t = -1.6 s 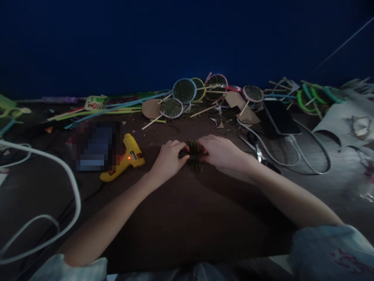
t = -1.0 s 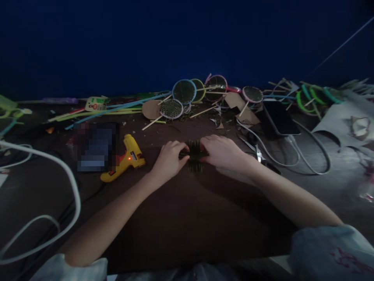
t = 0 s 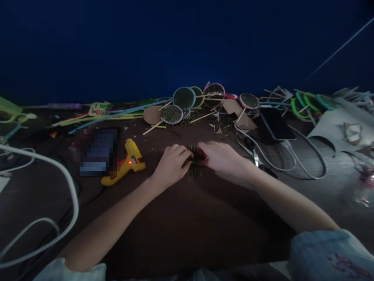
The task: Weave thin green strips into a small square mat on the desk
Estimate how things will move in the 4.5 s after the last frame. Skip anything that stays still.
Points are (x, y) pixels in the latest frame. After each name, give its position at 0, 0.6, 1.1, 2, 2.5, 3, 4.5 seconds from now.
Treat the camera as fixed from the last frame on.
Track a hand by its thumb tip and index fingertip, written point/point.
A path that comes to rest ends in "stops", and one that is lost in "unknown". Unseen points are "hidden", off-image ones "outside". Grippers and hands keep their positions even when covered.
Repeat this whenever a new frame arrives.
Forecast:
woven green strip mat: (195, 162) (194, 164) (196, 173) (194, 164) (185, 159) (188, 164) (194, 180)
pink-rimmed woven fan with stick handle: (214, 92) (214, 92) (214, 92) (217, 94) (211, 99) (212, 100) (210, 103)
left hand: (190, 162)/(191, 158) (195, 169)/(198, 168) (190, 180)/(195, 176) (192, 183)/(196, 169) (191, 176)/(187, 162) (188, 175)/(187, 161) (179, 185)/(193, 174)
right hand: (200, 161)/(202, 154) (218, 129)/(214, 128) (198, 132)/(195, 123) (229, 88)/(228, 93) (210, 127)/(204, 116) (215, 106)/(207, 104) (206, 136)/(203, 129)

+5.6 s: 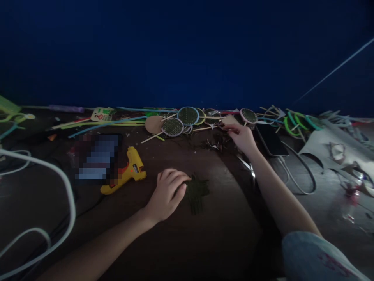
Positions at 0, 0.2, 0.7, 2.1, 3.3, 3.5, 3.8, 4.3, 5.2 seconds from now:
thin green strip: hidden hidden hidden (197, 164) (194, 184) hidden hidden hidden hidden
left hand: (184, 184)/(191, 182) (181, 181)/(189, 179) (179, 178)/(186, 177) (189, 164)/(190, 171) (194, 202)/(189, 193) (192, 201)/(189, 194) (191, 199)/(188, 194) stops
right hand: (228, 134)/(221, 130) (226, 138)/(222, 135) (237, 125)/(238, 125) (202, 159)/(201, 167) (198, 194)/(199, 185) (198, 195)/(198, 185) (203, 200)/(198, 186) (207, 199)/(198, 187) (201, 195)/(198, 187)

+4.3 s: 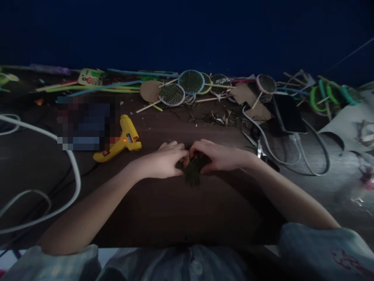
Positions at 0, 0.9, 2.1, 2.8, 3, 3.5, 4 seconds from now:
right hand: (202, 172)/(193, 160) (196, 169)/(193, 160) (194, 169)/(191, 170) (194, 169)/(193, 170) (194, 169)/(193, 171) (198, 169)/(195, 171) (197, 169)/(193, 171)

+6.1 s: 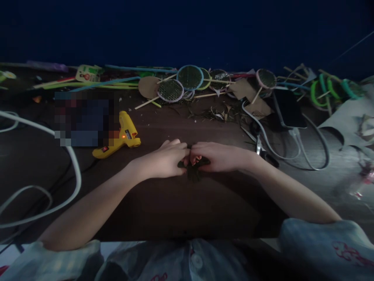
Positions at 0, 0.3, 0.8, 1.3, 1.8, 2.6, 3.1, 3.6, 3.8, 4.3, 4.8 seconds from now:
woven green strip mat: (192, 164) (193, 164) (193, 164) (194, 164) (195, 161) (194, 154) (191, 154) (192, 154) (193, 155) (194, 157) (194, 159)
thin green strip: hidden hidden hidden hidden (201, 145) (206, 133) (203, 139) (203, 130) (203, 128) (205, 125) (205, 124)
left hand: (185, 168)/(184, 166) (185, 168)/(184, 166) (185, 168)/(184, 166) (194, 170)/(186, 164) (194, 171)/(185, 165) (192, 161)/(184, 158) (180, 144)/(180, 146) (183, 146)/(183, 144) (181, 149)/(191, 154) (194, 157)/(196, 152) (195, 155)/(198, 151)
right hand: (199, 168)/(191, 166) (200, 167)/(191, 167) (201, 167)/(192, 166) (200, 167)/(192, 166) (210, 143)/(207, 146) (215, 136)/(216, 136) (219, 143)/(213, 145) (214, 135)/(214, 135) (214, 133)/(214, 133) (215, 129)/(215, 129) (215, 128)/(214, 128)

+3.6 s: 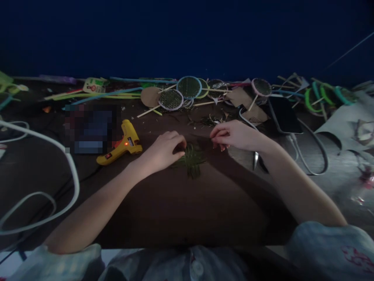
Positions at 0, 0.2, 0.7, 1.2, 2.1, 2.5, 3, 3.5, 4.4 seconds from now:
woven green strip mat: (192, 160) (193, 161) (193, 163) (194, 164) (194, 168) (193, 167) (188, 158) stops
thin green strip: (202, 137) (202, 134) (204, 132) (203, 131) (204, 126) (204, 126) (201, 128) (198, 131) (193, 134)
left hand: (183, 152)/(183, 151) (181, 155)/(191, 160) (194, 163)/(195, 158) (195, 161)/(198, 157) (197, 188)/(206, 172) (187, 181)/(200, 173) (174, 161)/(182, 153) (181, 157)/(177, 149) (184, 158)/(179, 142)
right hand: (212, 141)/(213, 142) (213, 140)/(213, 140) (213, 136)/(213, 136) (213, 135)/(212, 135) (214, 131)/(214, 132) (215, 131)/(214, 132) (211, 131)/(211, 133) (208, 132)/(208, 134) (202, 134)/(206, 136)

